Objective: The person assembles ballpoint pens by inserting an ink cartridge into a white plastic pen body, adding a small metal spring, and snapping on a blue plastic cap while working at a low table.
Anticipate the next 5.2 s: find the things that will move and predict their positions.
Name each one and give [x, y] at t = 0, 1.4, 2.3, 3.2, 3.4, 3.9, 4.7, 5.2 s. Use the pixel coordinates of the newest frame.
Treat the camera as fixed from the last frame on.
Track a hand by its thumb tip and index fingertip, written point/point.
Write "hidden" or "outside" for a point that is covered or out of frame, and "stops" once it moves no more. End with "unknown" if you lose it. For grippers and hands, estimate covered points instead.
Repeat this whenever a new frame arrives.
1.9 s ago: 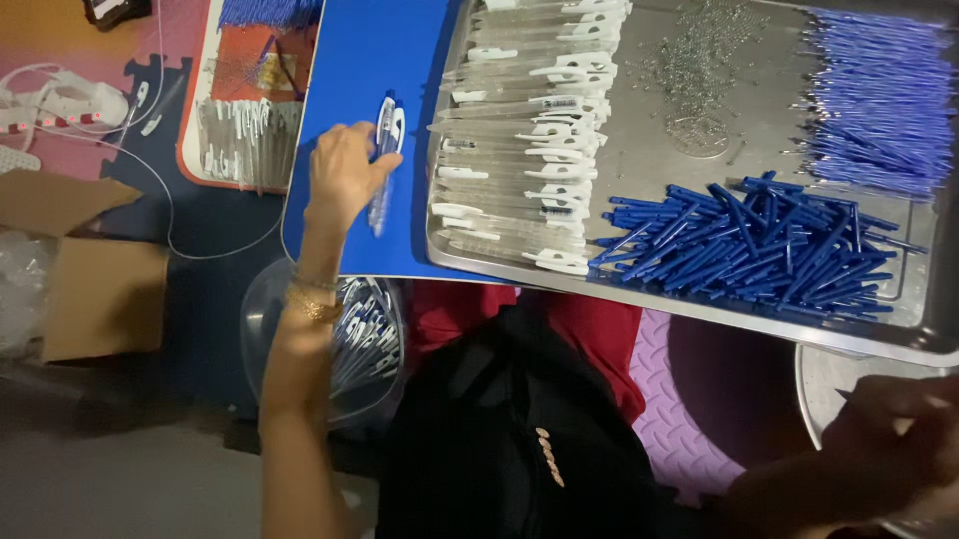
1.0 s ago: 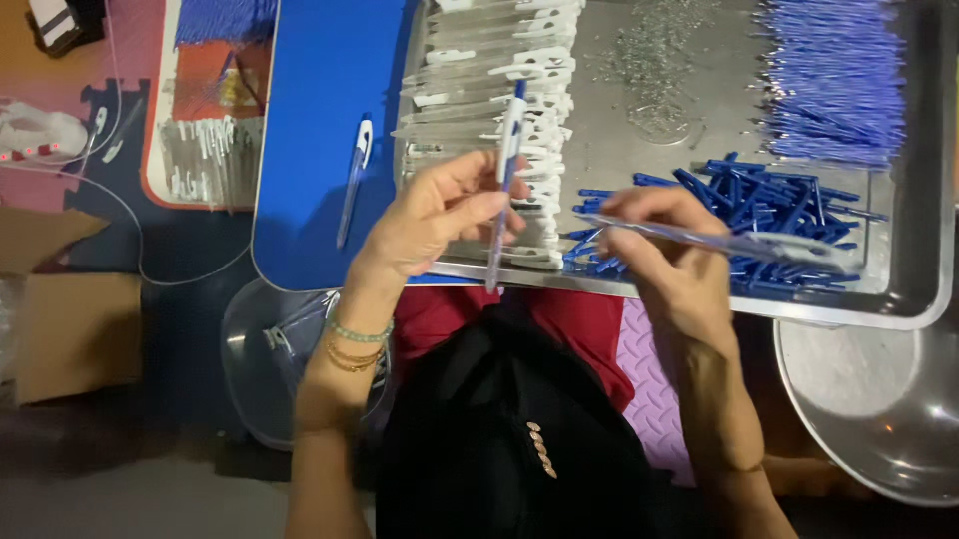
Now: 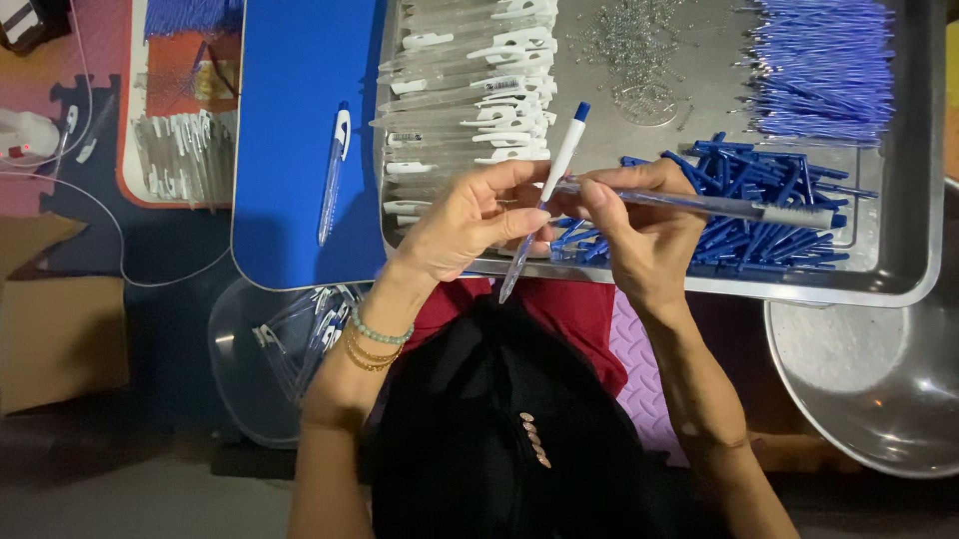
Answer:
clear pen with white clip and blue button: [704, 205] [758, 72] hidden [741, 142] [770, 116] [893, 129] [742, 112] [702, 102]
clear pen body with white clip: [542, 204] [560, 275] [573, 302] [576, 298] [577, 289] [582, 190] [621, 185] [578, 141]
blue plastic pen cap: [581, 112] [657, 142] [827, 101] hidden hidden hidden hidden hidden
thin blue ink cartridge: hidden [621, 187] [667, 209] [674, 205] [678, 203] [802, 137] hidden hidden
left hand: [548, 220]/[564, 170] [572, 281]/[607, 194] [585, 308]/[630, 235] [589, 298]/[627, 231] [591, 296]/[630, 221] [616, 193]/[639, 128] [611, 201]/[671, 142] [579, 145]/[604, 142]
right hand: [577, 185]/[593, 182] [707, 88]/[685, 102] [872, 75]/[852, 83] [705, 200]/[691, 185] [734, 167]/[720, 196] [869, 110]/[845, 132] [723, 122]/[672, 110] [642, 141]/[626, 131]

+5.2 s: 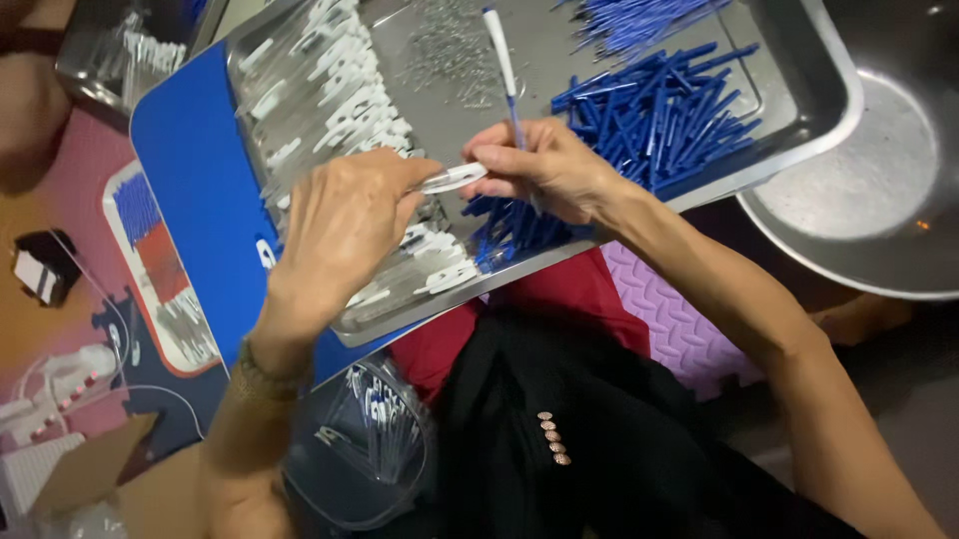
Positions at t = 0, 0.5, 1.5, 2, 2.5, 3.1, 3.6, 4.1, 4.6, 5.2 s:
clear pen with white clip and blue button: [509, 90] [566, 50] [532, 24] hidden hidden [522, 24] [501, 24] [490, 142] [497, 156] [513, 268]
clear pen body with white clip: [420, 187] [297, 188] hidden hidden hidden hidden hidden hidden hidden hidden
clear pen body with white clip: [268, 260] [268, 260] [268, 260] [268, 260] [254, 299] [250, 295] [205, 302] [372, 243] [391, 236] [406, 227]
blue plastic pen cap: [259, 239] [259, 239] [259, 239] [259, 239] [249, 238] [253, 234] [190, 229] [383, 139] [399, 140] [405, 131]
left hand: [417, 194]/[439, 177] [306, 195]/[301, 163] [233, 268]/[200, 245] [262, 296]/[238, 281] [274, 282]/[247, 272] [263, 284]/[254, 275] [225, 287]/[223, 268] [393, 239]/[393, 192] [415, 233]/[415, 191] [425, 228]/[422, 185]
right hand: [476, 153]/[465, 148] [525, 97]/[526, 99] [508, 42]/[508, 47] outside [482, 2]/[483, 4] [511, 44]/[506, 41] [477, 41]/[493, 69] [420, 198]/[427, 183] [408, 199]/[425, 181] [434, 225]/[433, 217]

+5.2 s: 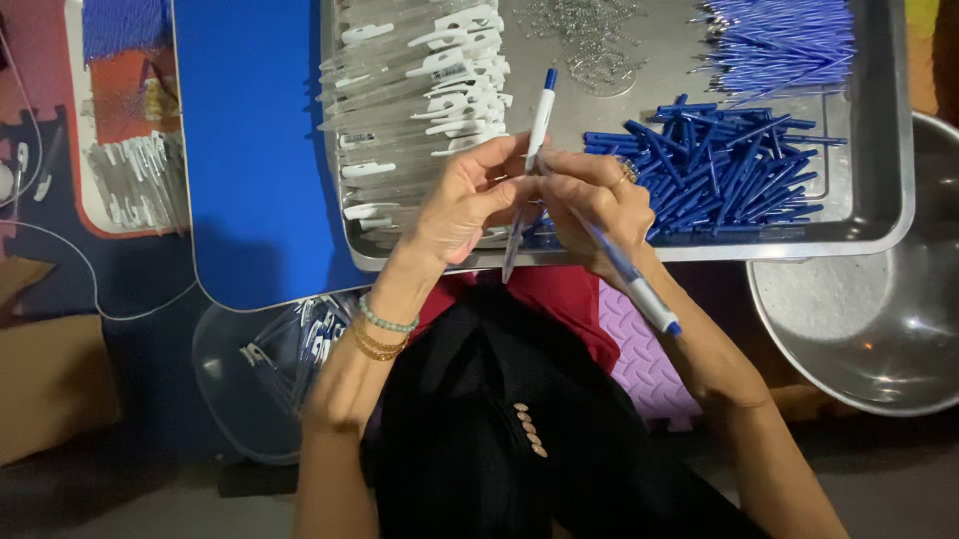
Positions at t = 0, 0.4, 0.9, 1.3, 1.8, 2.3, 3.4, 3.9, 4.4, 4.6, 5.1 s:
clear pen with white clip and blue button: [614, 258] [690, 62] [706, 38] [689, 60] [617, 107] [605, 104] [813, 57] [811, 81] [809, 101] [786, 98] [782, 104]
clear pen body with white clip: [529, 175] [546, 204] [542, 253] [535, 245] [510, 212] [510, 221] [503, 252] [501, 227] [521, 150] [519, 68] [511, 55]
blue plastic pen cap: [550, 78] [595, 117] [635, 112] [625, 128] [593, 186] [575, 183] [742, 105] hidden hidden hidden hidden
thin blue ink cartridge: hidden hidden hidden hidden hidden hidden [684, 94] [801, 69] hidden hidden hidden
left hand: [535, 184]/[541, 140] [550, 218]/[573, 158] [553, 257]/[582, 164] [548, 243]/[570, 158] [534, 200]/[559, 146] [533, 203]/[557, 144] [521, 251]/[559, 180] [522, 215]/[553, 156] [536, 157]/[556, 125] [501, 62]/[517, 83] [502, 45]/[504, 69]
right hand: [548, 185]/[554, 177] [620, 109]/[584, 108] [670, 47]/[656, 82] [654, 78]/[638, 107] [593, 136]/[584, 153] [580, 138]/[568, 145] [777, 50]/[761, 76] [866, 26]/[896, 59] [773, 125]/[772, 117] [752, 128]/[750, 129] [744, 122]/[734, 138]

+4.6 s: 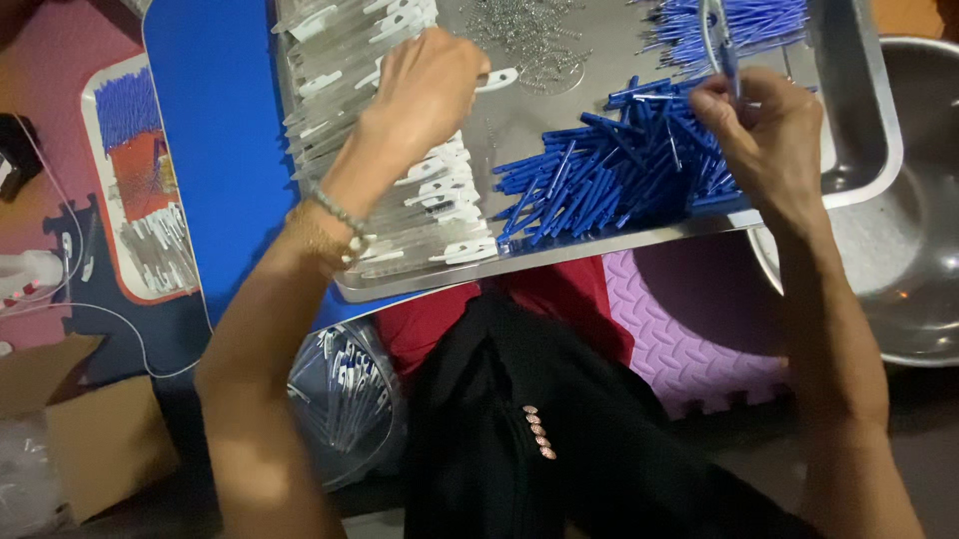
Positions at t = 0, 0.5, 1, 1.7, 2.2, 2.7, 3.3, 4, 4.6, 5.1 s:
clear pen with white clip and blue button: [727, 60] [719, 69] [481, 98] [518, 67] [573, 36] [619, 61] [617, 60] [631, 72] [687, 93] [706, 120]
clear pen body with white clip: [457, 87] [451, 75] [318, 97] [292, 40] hidden hidden hidden hidden hidden hidden
left hand: [443, 83]/[461, 100] [444, 66]/[450, 88] [330, 110]/[327, 74] [336, 66]/[318, 25] [303, 49]/[282, 21] [254, 56]/[256, 38] [272, 25]/outside [247, 85]/[233, 36] [152, 343]/[109, 350] [384, 381]/[317, 360]
right hand: [699, 96]/[699, 97] [683, 95]/[681, 111] [491, 137]/[509, 123] [526, 91]/[531, 89] [545, 75]/[535, 88] [570, 84]/[553, 94] [575, 90]/[562, 97] [592, 100]/[576, 111] [643, 116]/[629, 125] [667, 139]/[655, 151]

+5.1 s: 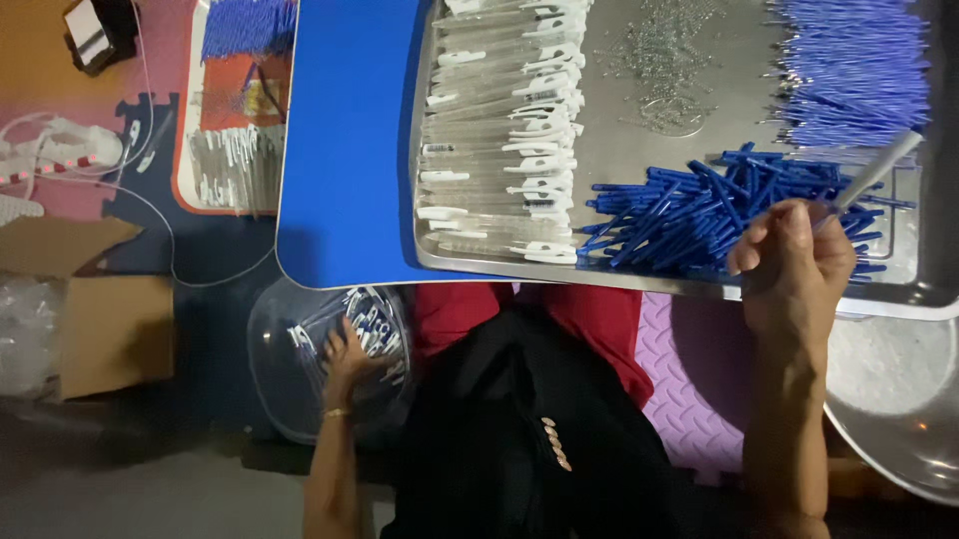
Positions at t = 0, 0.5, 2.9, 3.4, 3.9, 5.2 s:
clear pen with white clip and blue button: [839, 204] [819, 210] hidden hidden hidden hidden
bunch of clear pens with white clips: [367, 329] [361, 339] [405, 160] [390, 160] [385, 157] [354, 180]
left hand: [401, 356]/[342, 317] [405, 366]/[360, 321] [420, 164]/[331, 103] [416, 165]/[328, 108] [414, 166]/[328, 110] [398, 187]/[393, 182]

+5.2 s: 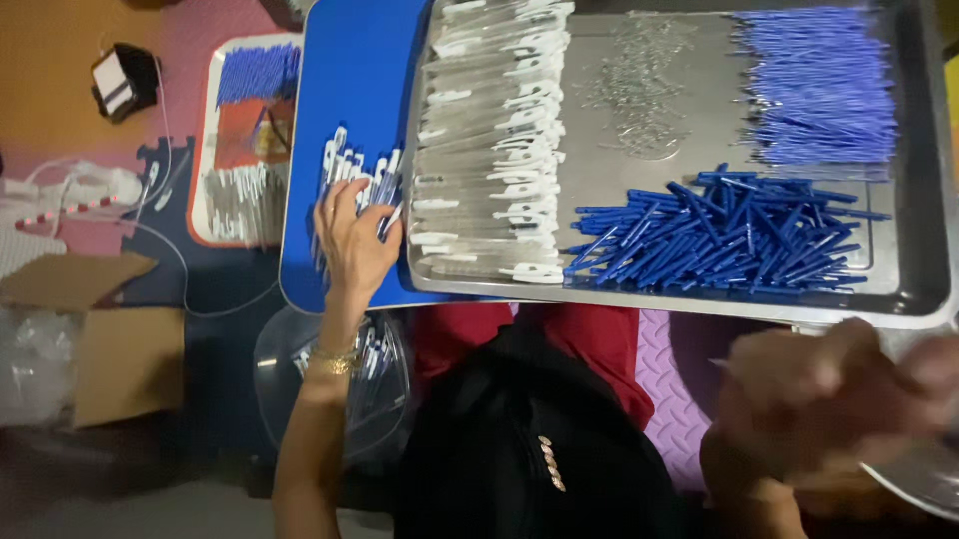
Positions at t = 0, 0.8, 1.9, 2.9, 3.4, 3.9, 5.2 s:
clear pen with white clip and blue button: hidden [689, 267] [674, 266] [758, 232] [716, 179] [815, 156] [713, 164]
clear pen body with white clip: [385, 195] [462, 224] [541, 237] [559, 257] [568, 292] [557, 286] [556, 175]
blue plastic pen cap: hidden [482, 146] [580, 176] [613, 199] [629, 236] [706, 204] hidden
left hand: [395, 217]/[390, 213] [469, 227]/[472, 184] [552, 251]/[560, 209] [571, 270]/[581, 222] [581, 304]/[605, 241] [571, 296]/[600, 234] [556, 153]/[573, 172]
right hand: [907, 415]/[850, 381] [590, 256]/[608, 241] [580, 247]/[598, 234] [675, 220]/[652, 209] [646, 203]/[641, 219] [748, 170]/[729, 181] [653, 190]/[636, 190]

